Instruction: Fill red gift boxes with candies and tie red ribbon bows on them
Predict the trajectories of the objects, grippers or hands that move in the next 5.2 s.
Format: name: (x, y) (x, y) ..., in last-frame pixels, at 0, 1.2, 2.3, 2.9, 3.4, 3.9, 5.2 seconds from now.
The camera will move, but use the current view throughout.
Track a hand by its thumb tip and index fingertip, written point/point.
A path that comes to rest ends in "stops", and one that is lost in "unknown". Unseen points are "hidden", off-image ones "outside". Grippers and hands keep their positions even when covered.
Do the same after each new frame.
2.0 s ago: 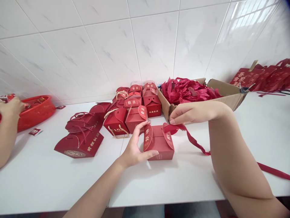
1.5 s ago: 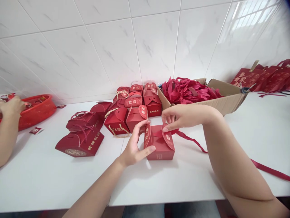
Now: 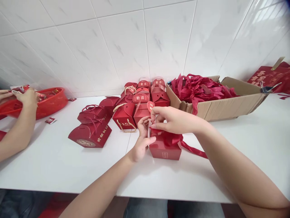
small red gift box with rounded flaps: (165, 144) (168, 145) (165, 136) (162, 139) (162, 142) (162, 146) (157, 146)
red satin ribbon: (174, 140) (175, 141) (136, 121) (178, 137) (179, 128) (135, 88) (154, 75)
left hand: (155, 137)/(150, 119) (147, 125)/(152, 129) (91, 98)/(88, 103) (96, 96)/(84, 87) (60, 69)/(45, 69) (114, 23)/(109, 22) (162, 22)/(162, 23)
right hand: (155, 126)/(158, 123) (153, 127)/(158, 124) (195, 137)/(191, 142) (184, 131)/(188, 141) (193, 107)/(189, 114) (181, 91)/(190, 102) (153, 64)/(150, 73)

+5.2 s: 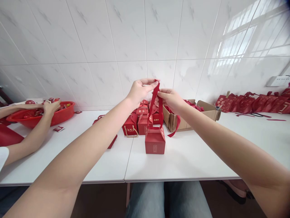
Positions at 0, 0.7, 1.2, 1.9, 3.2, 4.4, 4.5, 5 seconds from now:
small red gift box with rounded flaps: (155, 142) (155, 142) (155, 142) (155, 142) (155, 142) (162, 141) stops
red satin ribbon: (155, 97) (158, 96) (156, 106) (157, 102) (158, 133) (163, 127) (164, 126) (164, 135)
left hand: (159, 83)/(159, 82) (159, 90)/(156, 92) (153, 96)/(158, 101) (152, 102)/(153, 97) (125, 143)/(132, 135) (166, 126)/(163, 127) (166, 124)/(164, 127) (155, 122)/(156, 122)
right hand: (156, 93)/(154, 96) (157, 95)/(157, 99) (160, 102)/(158, 108) (164, 98)/(160, 104) (191, 137)/(200, 145) (166, 127)/(166, 127) (166, 127)/(166, 127) (161, 130)/(162, 133)

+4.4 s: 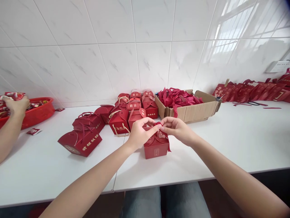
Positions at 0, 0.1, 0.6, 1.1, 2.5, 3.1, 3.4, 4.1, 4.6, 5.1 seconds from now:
small red gift box with rounded flaps: (156, 144) (156, 145) (155, 145) (155, 145) (153, 146) (154, 147) (152, 148) (151, 150) stops
red satin ribbon: (157, 126) (158, 125) (158, 135) (156, 136) (151, 129) (156, 135) (154, 136) (152, 134) (152, 137) (152, 140)
left hand: (161, 125)/(158, 126) (161, 123)/(158, 126) (147, 121)/(149, 120) (151, 129)/(139, 137) (150, 130)/(150, 130) (150, 129)/(148, 123) (151, 137)/(152, 137) (147, 135)/(150, 135) (149, 133)/(149, 135) (148, 132)/(150, 133)
right hand: (160, 128)/(160, 127) (160, 127)/(161, 125) (155, 131)/(156, 133) (154, 132)/(151, 135) (154, 133)/(150, 134) (153, 131)/(155, 140) (154, 133)/(151, 140) (164, 138)/(162, 141) (149, 134)/(152, 137) (151, 138)/(152, 137)

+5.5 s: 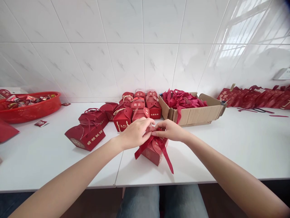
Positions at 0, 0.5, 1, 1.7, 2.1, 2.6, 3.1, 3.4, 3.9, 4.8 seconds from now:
left hand: (150, 132)/(154, 127) (150, 136)/(151, 137) (152, 135)/(151, 138) (156, 133)/(152, 137) (157, 132)/(150, 137) (157, 134)/(152, 135) (158, 140)/(157, 133) (159, 140)/(157, 132) (159, 141)/(157, 132) (160, 129)/(149, 134)
right hand: (152, 133)/(154, 136) (154, 138)/(154, 137) (154, 135)/(156, 138) (155, 137)/(159, 133) (161, 135)/(158, 131) (162, 137)/(165, 136) (160, 135)/(163, 136) (155, 136)/(167, 135) (158, 132)/(168, 135) (160, 127)/(156, 124)

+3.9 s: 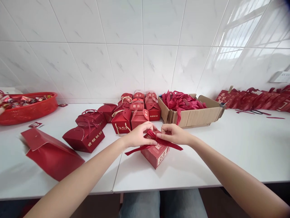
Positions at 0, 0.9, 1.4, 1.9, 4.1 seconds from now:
small red gift box with rounded flaps: (155, 152) (156, 152) (157, 154) (159, 154) (164, 155)
red satin ribbon: (155, 137) (158, 137) (161, 138) (161, 138) (164, 146)
left hand: (158, 144)/(157, 134) (160, 132)/(148, 136) (162, 137)/(150, 139) (163, 135)/(152, 138) (146, 128)/(151, 131)
right hand: (158, 135)/(168, 138) (160, 130)/(156, 127) (162, 130)/(162, 126) (165, 134)/(164, 133) (165, 173)/(177, 148)

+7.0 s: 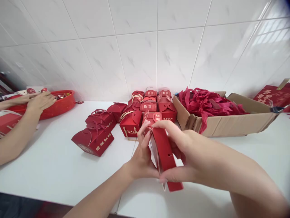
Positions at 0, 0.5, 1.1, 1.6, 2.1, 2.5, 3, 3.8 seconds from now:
red paper gift bag with window: (164, 156) (164, 162) (170, 165) (168, 163) (172, 167) (172, 174) (174, 160) (160, 160)
left hand: (173, 174)/(149, 133) (171, 203)/(163, 154) (150, 171)/(155, 157) (154, 168)/(158, 134) (155, 175)/(157, 141) (159, 185)/(160, 154) (161, 152)/(159, 144) (144, 138)/(148, 145)
right hand: (163, 176)/(150, 133) (174, 166)/(171, 141) (182, 150)/(180, 154) (182, 146)/(164, 147) (183, 156)/(173, 160) (185, 166)/(176, 172) (182, 106)/(172, 106) (169, 141)/(163, 139)

